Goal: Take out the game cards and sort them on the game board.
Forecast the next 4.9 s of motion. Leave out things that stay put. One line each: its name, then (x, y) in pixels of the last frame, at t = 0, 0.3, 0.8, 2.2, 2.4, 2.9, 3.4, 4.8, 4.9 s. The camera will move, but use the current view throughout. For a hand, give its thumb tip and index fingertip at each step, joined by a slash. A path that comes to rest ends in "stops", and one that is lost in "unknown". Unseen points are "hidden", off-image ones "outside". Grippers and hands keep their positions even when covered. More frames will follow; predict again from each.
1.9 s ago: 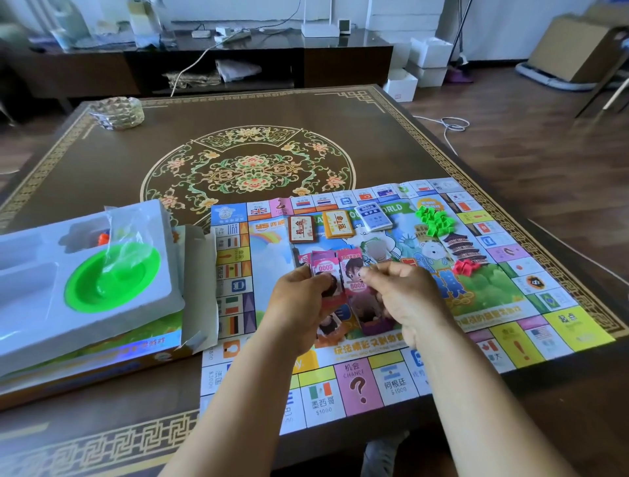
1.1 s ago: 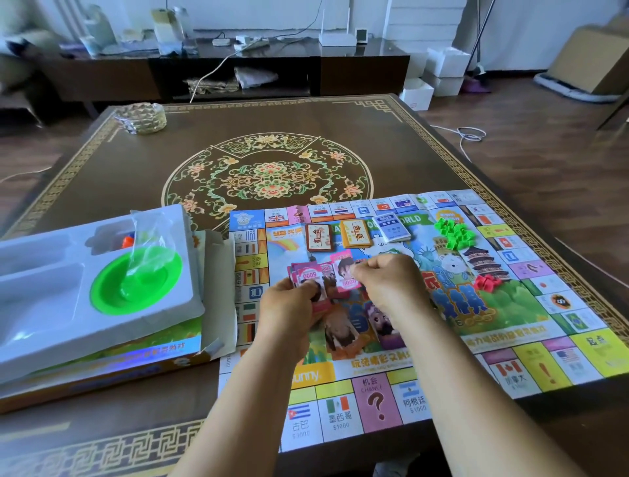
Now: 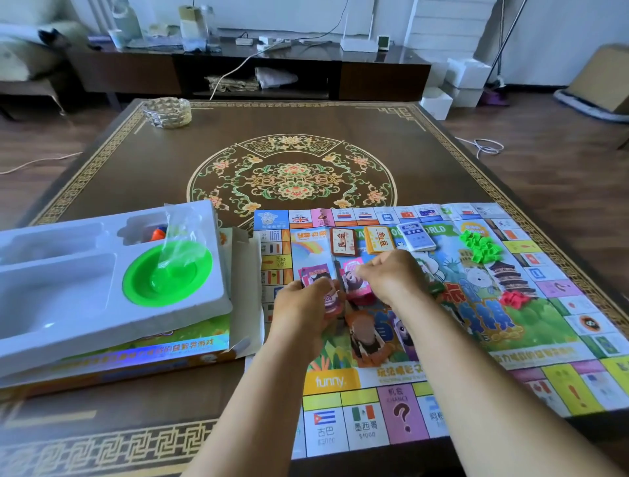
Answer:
stack of game money cards: (318, 286) (324, 286) (349, 289) (343, 293) (330, 293) (324, 288) (325, 292) (363, 302) (364, 303)
pink money card: hidden hidden (370, 287) (377, 280) (355, 277) stops
orange money card: hidden hidden hidden hidden hidden (351, 293) (367, 340) (376, 350) (376, 350)
left hand: (331, 283)/(335, 280) (337, 291)/(337, 285) (372, 291)/(367, 290) (354, 293)/(353, 294) (341, 295)/(340, 293) (351, 297)/(346, 293) (329, 300)/(340, 293) (383, 294)/(375, 296) (390, 296)/(381, 298)
right hand: (356, 267)/(366, 279) (352, 264)/(364, 279) (374, 278)/(380, 284) (383, 274)/(385, 282) (354, 268)/(369, 277) (351, 273)/(360, 290) (357, 317)/(376, 334) (400, 299)/(410, 310) (386, 303)/(393, 315)

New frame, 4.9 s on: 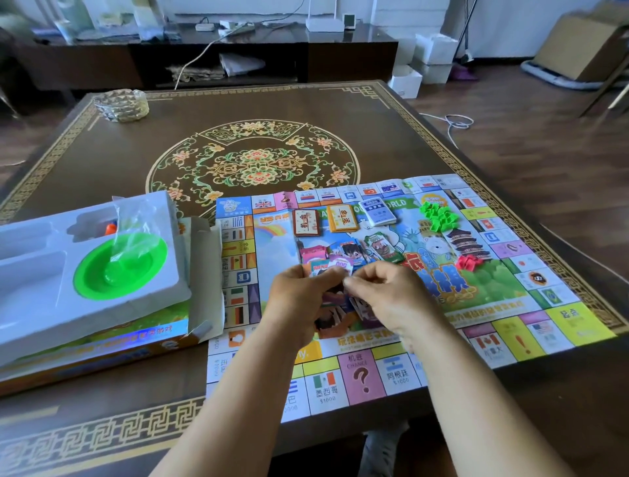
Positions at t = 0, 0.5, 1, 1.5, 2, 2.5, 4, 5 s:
stack of game money cards: (322, 277) (319, 279) (318, 275) (326, 273) (352, 275) (348, 271) (273, 261) (304, 272)
purple money card: (338, 274) (365, 297) (370, 302) (375, 307) (375, 307) (375, 307) hidden hidden
teal money card: hidden hidden (340, 274) (373, 256) (413, 283) hidden (410, 292) (410, 292)
orange money card: hidden hidden hidden hidden hidden (366, 268) (320, 305) (325, 317)
left hand: (346, 268)/(339, 271) (323, 282)/(330, 272) (342, 272)/(336, 270) (333, 258)/(342, 264) (357, 273)/(362, 269) (370, 276)/(367, 271) (277, 253)/(284, 254) (320, 272)/(317, 270)
right hand: (341, 275)/(349, 286) (368, 290)/(380, 302) (340, 271)/(346, 285) (382, 252)/(376, 259) (420, 268)/(419, 274) (366, 266)/(374, 280) (313, 298)/(329, 311) (324, 269)/(328, 280)

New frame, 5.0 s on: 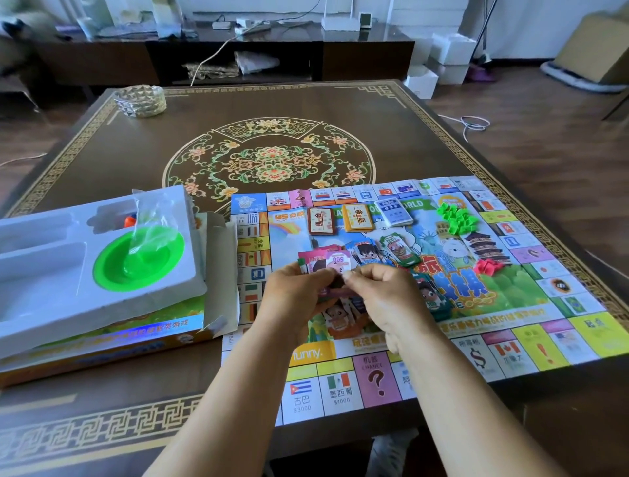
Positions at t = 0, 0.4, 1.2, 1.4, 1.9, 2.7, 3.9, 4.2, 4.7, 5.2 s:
stack of game money cards: (319, 270) (304, 267) (326, 269) (323, 268) (309, 265) (314, 264) (358, 262) (355, 264) (355, 264) hidden
purple money card: (339, 268) (359, 252) (377, 298) (381, 301) stops
pink money card: hidden hidden (332, 265) (341, 267) (352, 259) hidden (333, 252) (333, 252) (333, 252) hidden
green money card: hidden hidden hidden hidden (314, 264) (328, 266) (368, 263) (362, 265) (367, 264) (398, 245)
left hand: (336, 272)/(333, 269) (319, 271)/(320, 268) (327, 275)/(330, 270) (338, 279)/(341, 273) (322, 271)/(323, 268) (325, 270)/(328, 264) (360, 258)/(372, 266) (361, 260)/(372, 265) (360, 254)/(368, 267) (338, 265)/(349, 263)
right hand: (340, 268)/(344, 280) (365, 246)/(372, 256) (380, 287)/(390, 302) (361, 269)/(367, 279) (351, 254)/(360, 265) (339, 249)/(347, 263) (372, 257)/(382, 264) (365, 261)/(373, 265) (370, 257)/(377, 263) (403, 238)/(411, 241)

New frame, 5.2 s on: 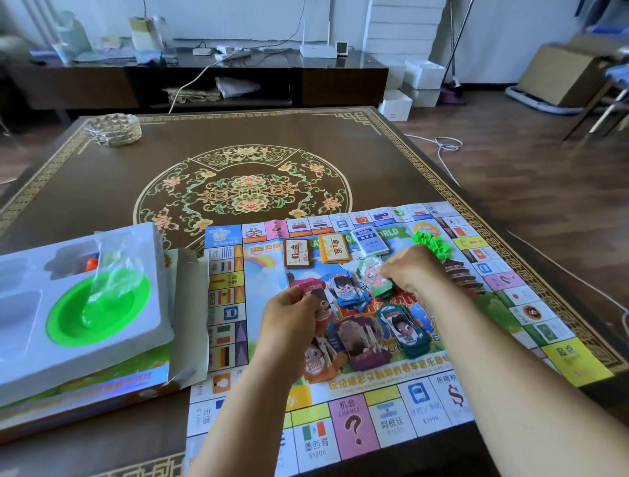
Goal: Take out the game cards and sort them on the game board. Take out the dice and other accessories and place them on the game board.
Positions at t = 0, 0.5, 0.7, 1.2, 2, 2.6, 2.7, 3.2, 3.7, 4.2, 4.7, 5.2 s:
green plastic dish: (98, 309) (98, 309) (98, 309) (98, 309) (98, 309) (98, 309) (98, 309) (98, 309) (98, 309) (98, 309) (115, 305) (117, 311)
left hand: (313, 303)/(324, 300) (320, 291)/(313, 296) (308, 286)/(304, 288) (292, 301)/(282, 287) (316, 364)/(295, 339) (342, 358)/(311, 327) (346, 358)/(313, 327) (290, 341)/(286, 312) (118, 303)/(114, 274) (59, 304)/(52, 284) (64, 294)/(74, 270) (70, 291)/(72, 279)
right hand: (379, 269)/(387, 271) (331, 277)/(336, 286) (314, 279)/(317, 287) (314, 285)/(318, 282) (346, 350)/(339, 336) (361, 348)/(356, 331) (354, 357)/(346, 343) (315, 341)/(321, 351) (147, 307)/(139, 288) (121, 303)/(138, 301) (138, 295)/(174, 266) (130, 285)/(164, 267)

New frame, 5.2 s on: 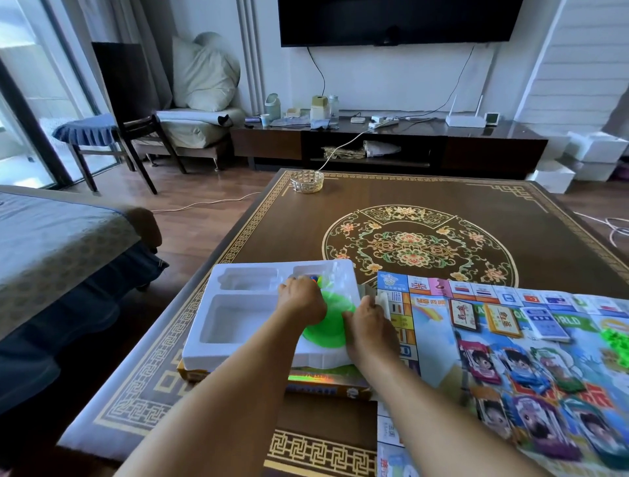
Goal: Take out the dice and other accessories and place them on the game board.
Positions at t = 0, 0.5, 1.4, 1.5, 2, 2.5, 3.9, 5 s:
green plastic dish: (328, 321) (324, 315) (319, 298) (329, 298) (540, 362) outside outside outside
left hand: (308, 298)/(304, 289) (302, 292)/(311, 285) (290, 291)/(291, 272) (300, 291)/(302, 272) (507, 356)/(504, 333) outside (624, 415)/outside (336, 276)/(338, 271)
right hand: (345, 305)/(364, 298) (344, 304)/(332, 282) (350, 293)/(357, 281) (361, 294)/(364, 282) (603, 372)/(583, 354) outside outside (374, 280)/(367, 282)

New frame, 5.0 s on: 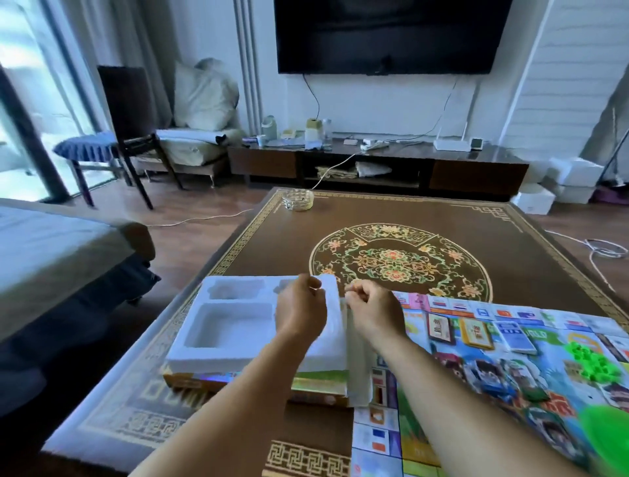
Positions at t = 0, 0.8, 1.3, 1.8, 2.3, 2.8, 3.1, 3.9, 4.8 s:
orange game pawn: hidden hidden (287, 286) (367, 276) (628, 388) outside outside outside outside
yellow-green game pawn: hidden hidden (295, 290) (381, 277) outside outside outside outside outside
left hand: (315, 288)/(318, 283) (297, 289)/(291, 294) (288, 285)/(284, 284) (358, 273)/(361, 280) (602, 368)/(591, 365) outside outside outside (539, 324)/(544, 334)
right hand: (349, 291)/(343, 293) (307, 285)/(299, 285) (302, 285)/(300, 286) (383, 274)/(367, 273) (616, 383)/(593, 366) outside outside outside (580, 314)/(572, 343)

